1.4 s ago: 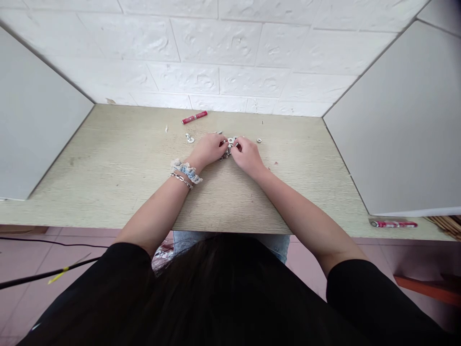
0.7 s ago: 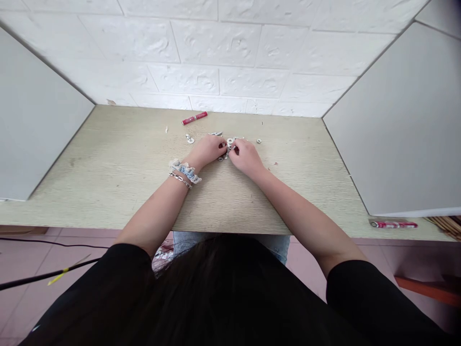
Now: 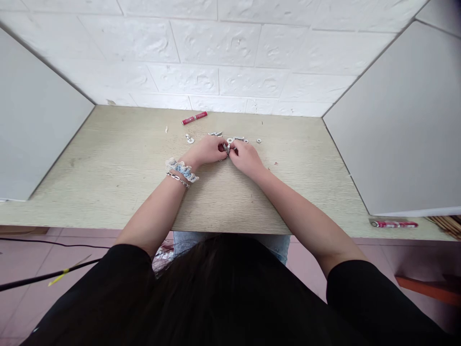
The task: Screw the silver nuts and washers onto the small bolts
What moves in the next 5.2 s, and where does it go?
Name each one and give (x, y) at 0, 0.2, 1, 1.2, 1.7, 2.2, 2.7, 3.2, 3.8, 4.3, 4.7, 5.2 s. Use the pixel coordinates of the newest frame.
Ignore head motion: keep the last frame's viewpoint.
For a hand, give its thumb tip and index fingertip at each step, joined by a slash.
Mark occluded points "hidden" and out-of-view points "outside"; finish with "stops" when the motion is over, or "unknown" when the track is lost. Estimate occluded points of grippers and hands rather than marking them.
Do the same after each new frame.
right hand: (232, 150)/(227, 153) (232, 152)/(227, 152) (230, 151)/(225, 148) (231, 150)/(225, 148) (230, 151)/(226, 149) (235, 151)/(228, 147) (235, 148)/(229, 145) (234, 146)/(228, 144) (234, 147)/(228, 146) (235, 144)/(231, 143) stops

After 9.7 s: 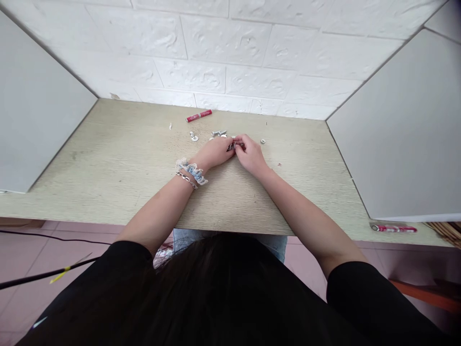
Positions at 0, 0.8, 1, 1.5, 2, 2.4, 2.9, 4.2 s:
small silver bolt: (233, 146) (234, 145) (234, 144) (229, 137) (227, 129) (231, 130) (234, 132) hidden
left hand: (233, 148)/(234, 146) (232, 146)/(233, 149) (233, 146)/(233, 149) (232, 139)/(230, 142) (229, 131)/(230, 132) (231, 131)/(231, 134) (231, 133)/(233, 134) (221, 135)/(223, 133)

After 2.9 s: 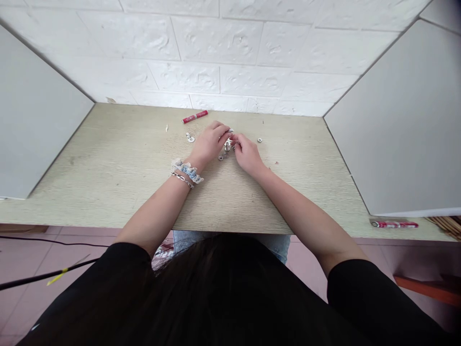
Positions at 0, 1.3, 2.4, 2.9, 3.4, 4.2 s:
left hand: (227, 133)/(230, 133) (218, 135)/(220, 133) (213, 123)/(217, 135) (203, 121)/(208, 125) (193, 138)/(194, 138) (196, 143)/(189, 144)

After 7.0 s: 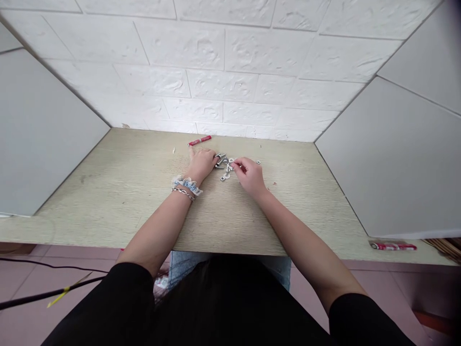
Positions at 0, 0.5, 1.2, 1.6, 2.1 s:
small silver bolt: (218, 156) (222, 152) (233, 160) stops
left hand: (218, 158)/(216, 162) (219, 150)/(220, 154) (234, 154)/(232, 164) (238, 155)/(230, 167) (240, 156)/(234, 168)
right hand: (231, 164)/(231, 168) (236, 161)/(234, 163) (235, 162)/(232, 163) (238, 159)/(232, 160) (240, 158)/(234, 161)

